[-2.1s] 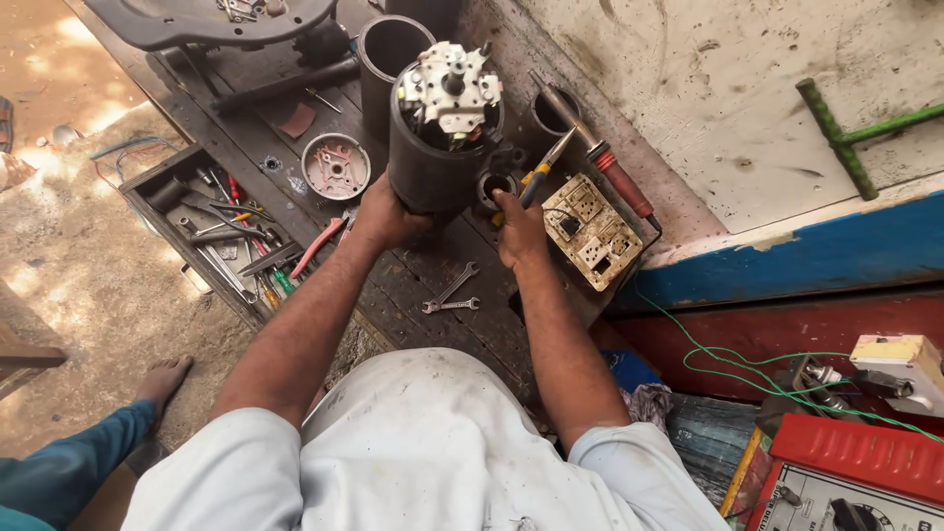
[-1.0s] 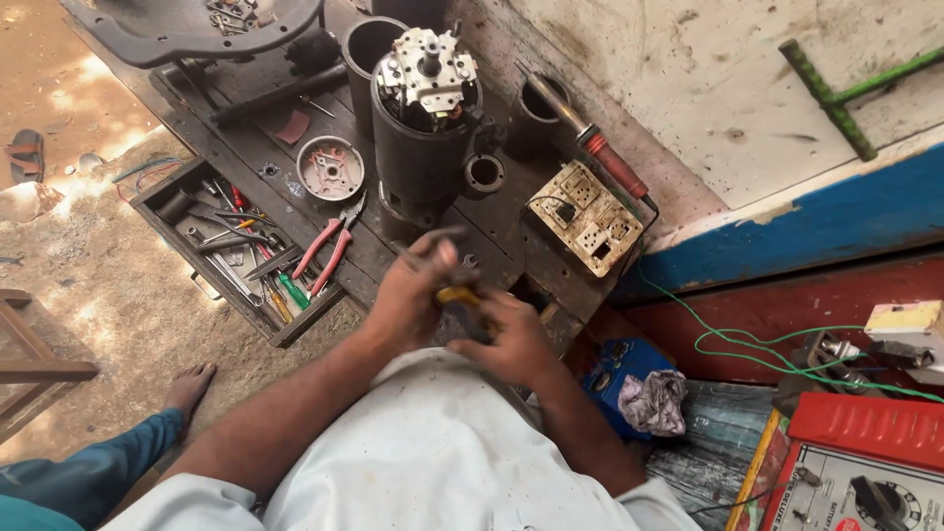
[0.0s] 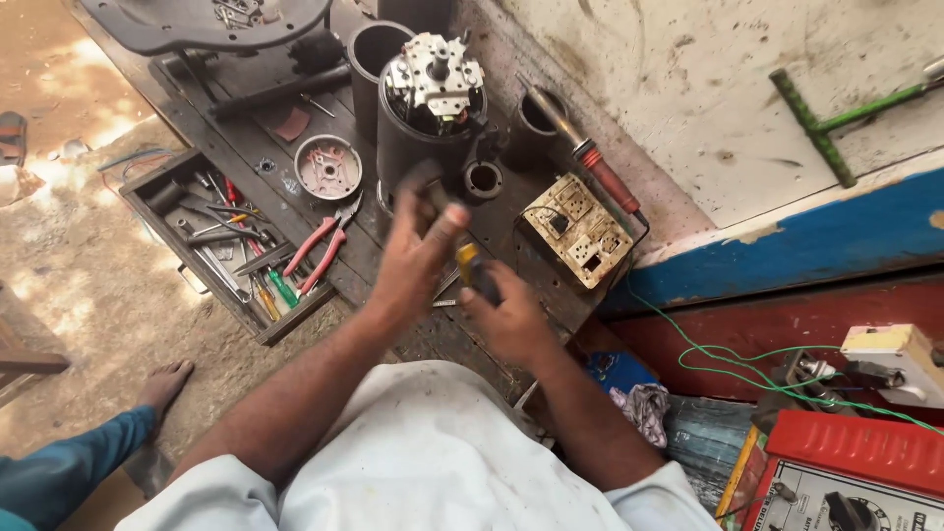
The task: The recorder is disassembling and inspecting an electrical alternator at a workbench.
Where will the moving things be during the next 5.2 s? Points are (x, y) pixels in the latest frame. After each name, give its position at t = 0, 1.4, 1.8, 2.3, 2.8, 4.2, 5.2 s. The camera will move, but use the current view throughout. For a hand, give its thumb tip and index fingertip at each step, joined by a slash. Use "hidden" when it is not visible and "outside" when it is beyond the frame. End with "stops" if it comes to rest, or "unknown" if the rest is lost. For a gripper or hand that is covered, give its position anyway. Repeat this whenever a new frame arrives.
yellow-handled long-nose pliers: (463, 251) (475, 202) (474, 203) (466, 200) (465, 199) (466, 198) (496, 187)
left hand: (447, 209)/(430, 166) (410, 122)/(459, 83) (424, 135)/(461, 87) (427, 142)/(456, 91) (424, 144)/(451, 89) (436, 146)/(452, 91) (423, 123)/(424, 72)
right hand: (464, 292)/(467, 276) (509, 227)/(490, 252) (504, 227)/(490, 255) (498, 223)/(487, 251) (493, 220)/(484, 247) (494, 219)/(483, 246) (493, 227)/(507, 207)

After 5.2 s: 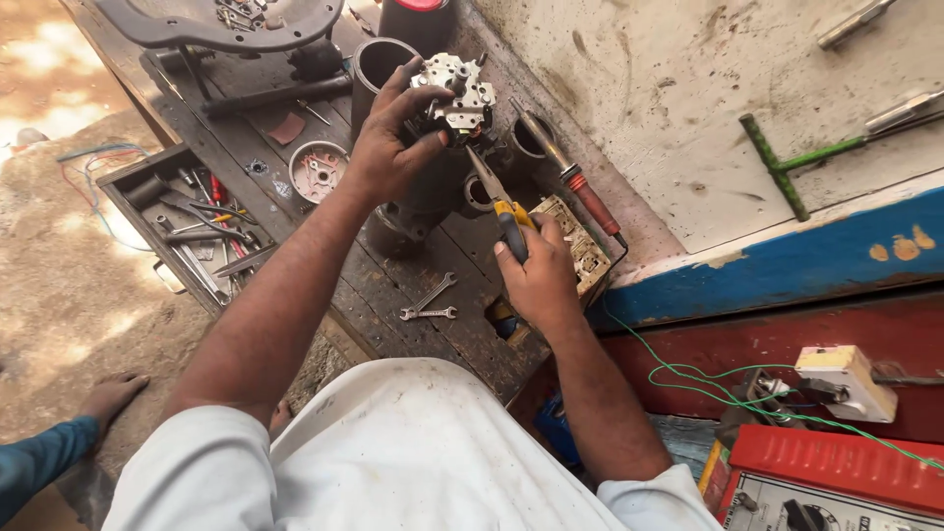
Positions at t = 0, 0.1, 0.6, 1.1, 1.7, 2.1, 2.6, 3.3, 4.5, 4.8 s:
yellow-handled long-nose pliers: (504, 208) (504, 207) (501, 213) (489, 216) (503, 307) (457, 322) (443, 379) (450, 371) (536, 165) (515, 160)
dark cylindrical alternator with white top plate: (429, 165) (428, 167) (424, 175) (422, 176) (440, 180) (440, 180) (440, 180) (440, 180) (437, 179) (442, 188)
left hand: (441, 143)/(447, 96) (448, 148)/(449, 100) (448, 158)/(448, 115) (446, 157)/(445, 116) (418, 209)/(397, 158) (443, 303)/(447, 329) (413, 328)/(424, 363) (441, 327)/(434, 360) (446, 197)/(411, 99) (455, 194)/(443, 112)
right hand: (500, 246)/(513, 228) (498, 244)/(511, 229) (496, 251)/(507, 241) (482, 257)/(495, 251) (494, 337)/(505, 340) (469, 369)/(490, 341) (500, 393)/(489, 384) (487, 377)/(484, 379) (494, 196)/(512, 166) (478, 189)/(489, 163)

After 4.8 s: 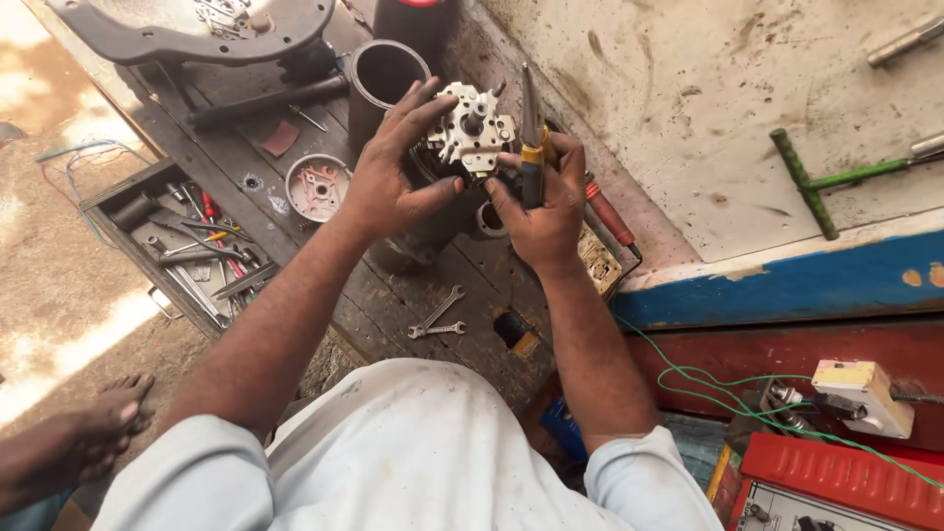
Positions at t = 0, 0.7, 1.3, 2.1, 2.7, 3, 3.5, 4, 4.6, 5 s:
yellow-handled long-nose pliers: (531, 152) (524, 168) (523, 166) (528, 153) (531, 147) (532, 145) (545, 148) (515, 268) (499, 256) (503, 257)
left hand: (464, 191)/(450, 98) (465, 195)/(464, 122) (468, 192)/(461, 118) (464, 185)/(460, 114) (462, 184)/(459, 113) (462, 186)/(459, 114) (458, 188)/(461, 115) (471, 205)/(468, 108) (472, 214)/(463, 106) (469, 183)/(462, 109)
right hand: (489, 185)/(502, 156) (484, 195)/(502, 166) (483, 195)/(502, 165) (485, 186)/(500, 158) (482, 184)/(499, 158) (482, 184)/(499, 160) (494, 188)/(505, 166) (514, 304)/(502, 292) (534, 286)/(496, 308) (538, 277)/(517, 310)

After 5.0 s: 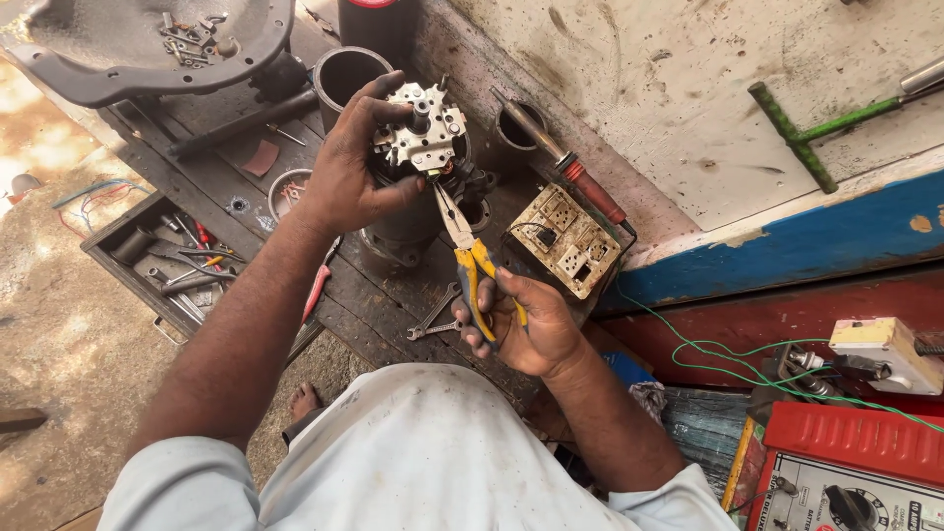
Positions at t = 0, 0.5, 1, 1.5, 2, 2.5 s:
left hand: (423, 185)/(406, 113) (429, 191)/(413, 116) (429, 197)/(422, 101) stops
right hand: (508, 270)/(491, 305) (509, 272)/(496, 308) (513, 274)/(497, 305) (520, 268)/(509, 298) (517, 269)/(509, 299) (496, 302)/(466, 323)

